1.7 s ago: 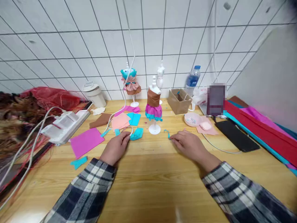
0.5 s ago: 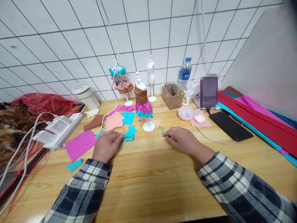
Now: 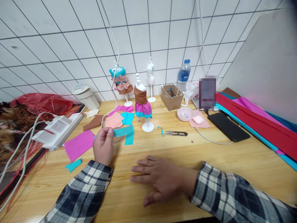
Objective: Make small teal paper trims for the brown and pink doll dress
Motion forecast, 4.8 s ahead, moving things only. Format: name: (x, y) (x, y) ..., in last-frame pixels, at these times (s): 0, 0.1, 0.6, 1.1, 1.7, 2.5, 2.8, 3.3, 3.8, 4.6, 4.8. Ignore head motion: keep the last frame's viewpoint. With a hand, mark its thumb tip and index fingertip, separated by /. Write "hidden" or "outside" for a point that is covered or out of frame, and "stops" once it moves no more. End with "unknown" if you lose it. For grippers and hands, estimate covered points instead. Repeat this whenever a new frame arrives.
teal paper strip: (123, 131) (126, 132) (128, 135) (132, 137) (149, 142) (151, 141) stops
left hand: (112, 130)/(113, 131) (115, 130)/(116, 132) (122, 132)/(122, 135) (129, 134)/(129, 136) (152, 150)/(157, 149) (152, 153)/(152, 153) (154, 153)/(153, 153) (153, 151)/(154, 152) (153, 152)/(155, 153) (155, 151)/(156, 152) (155, 151)/(156, 151)
right hand: (146, 195)/(134, 171) (146, 168)/(141, 151) (159, 140)/(157, 127) (160, 136)/(148, 139) (160, 150)/(155, 151) (158, 151)/(155, 150) (157, 151)/(157, 152) (158, 151)/(158, 152) (157, 150)/(158, 152) (158, 149)/(156, 150) (158, 148)/(156, 149)

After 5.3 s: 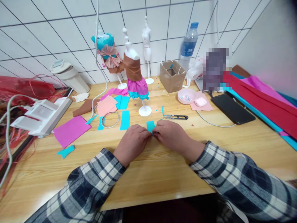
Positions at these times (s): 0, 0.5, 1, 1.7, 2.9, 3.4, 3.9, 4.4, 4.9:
teal paper strip: (150, 126) (150, 127) (150, 127) (150, 129) (151, 131) (151, 132) (152, 133) stops

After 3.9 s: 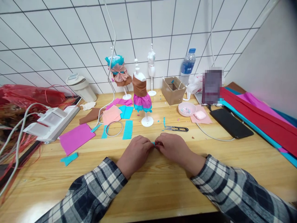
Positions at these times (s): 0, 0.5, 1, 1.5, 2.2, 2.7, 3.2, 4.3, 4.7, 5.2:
teal paper strip: (154, 144) (154, 146) (155, 146) (152, 146) (151, 147) (150, 145) (150, 142) (153, 138) stops
left hand: (152, 147)/(154, 148) (151, 146)/(153, 149) (152, 147)/(153, 148) (153, 150)/(155, 143) (150, 149)/(153, 148) (150, 148)/(152, 150) (146, 144)/(146, 146) (153, 142)/(151, 145) stops
right hand: (158, 144)/(157, 146) (158, 145)/(157, 146) (158, 144)/(156, 146) (158, 146)/(158, 147) (155, 147)/(156, 148) (156, 147)/(156, 149) (174, 127)/(173, 127) (152, 142)/(154, 144) stops

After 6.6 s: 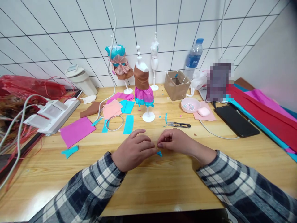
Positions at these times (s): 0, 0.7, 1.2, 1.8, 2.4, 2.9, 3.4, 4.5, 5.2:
teal paper strip: (159, 153) (155, 138) (152, 132) (157, 156) (155, 140) (154, 135) (154, 144) (150, 144) (148, 138)
left hand: (152, 150)/(158, 151) (152, 140)/(152, 142) (151, 135)/(151, 136) (152, 154)/(158, 156) (153, 143)/(154, 145) (153, 139)/(153, 141) (153, 143)/(151, 150) (153, 145)/(156, 139) (148, 138)/(149, 141)
right hand: (157, 146)/(158, 146) (156, 143)/(157, 145) (155, 138)/(155, 139) (156, 152)/(155, 152) (158, 145)/(158, 148) (152, 140)/(151, 133) (154, 145)/(153, 143) (157, 141)/(154, 141) (180, 126)/(180, 126)

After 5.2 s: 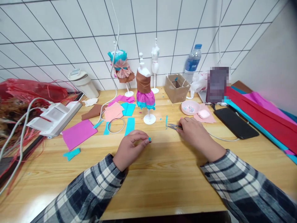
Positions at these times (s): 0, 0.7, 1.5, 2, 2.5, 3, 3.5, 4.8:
teal paper strip: (149, 140) (151, 135) (153, 138) (152, 136) (154, 139) (155, 141) (157, 142) hidden
black thread snips: (175, 127) (155, 138) (156, 141) (157, 132) (163, 135) (165, 138) (165, 140) (163, 143)
left hand: (150, 139)/(151, 142) (151, 136)/(154, 140) (152, 138)/(154, 142) (152, 137)/(156, 137) (153, 139)/(160, 135) (152, 142)/(154, 140) (152, 142)/(153, 143) (152, 144)/(154, 146)
right hand: (180, 128)/(181, 128) (157, 141)/(158, 145) (156, 142)/(157, 145) (157, 135)/(155, 138) (156, 138)/(157, 141) (157, 141)/(160, 143) (156, 145)/(154, 140) (159, 143)/(157, 144)

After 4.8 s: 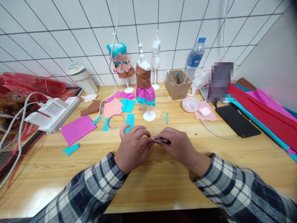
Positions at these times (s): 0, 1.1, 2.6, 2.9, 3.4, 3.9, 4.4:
black thread snips: (162, 141) (160, 142) hidden hidden hidden hidden (166, 132)
left hand: (151, 142)/(154, 144) (154, 147)/(155, 145) (151, 136)/(154, 140) (152, 136)/(153, 140) (152, 136)/(153, 139) (152, 135)/(154, 136) (153, 138)/(150, 132)
right hand: (158, 141)/(157, 142) (160, 143)/(157, 143) (155, 138)/(158, 146) (154, 137)/(160, 146) (154, 137)/(159, 146) (156, 133)/(161, 144) (165, 133)/(163, 130)

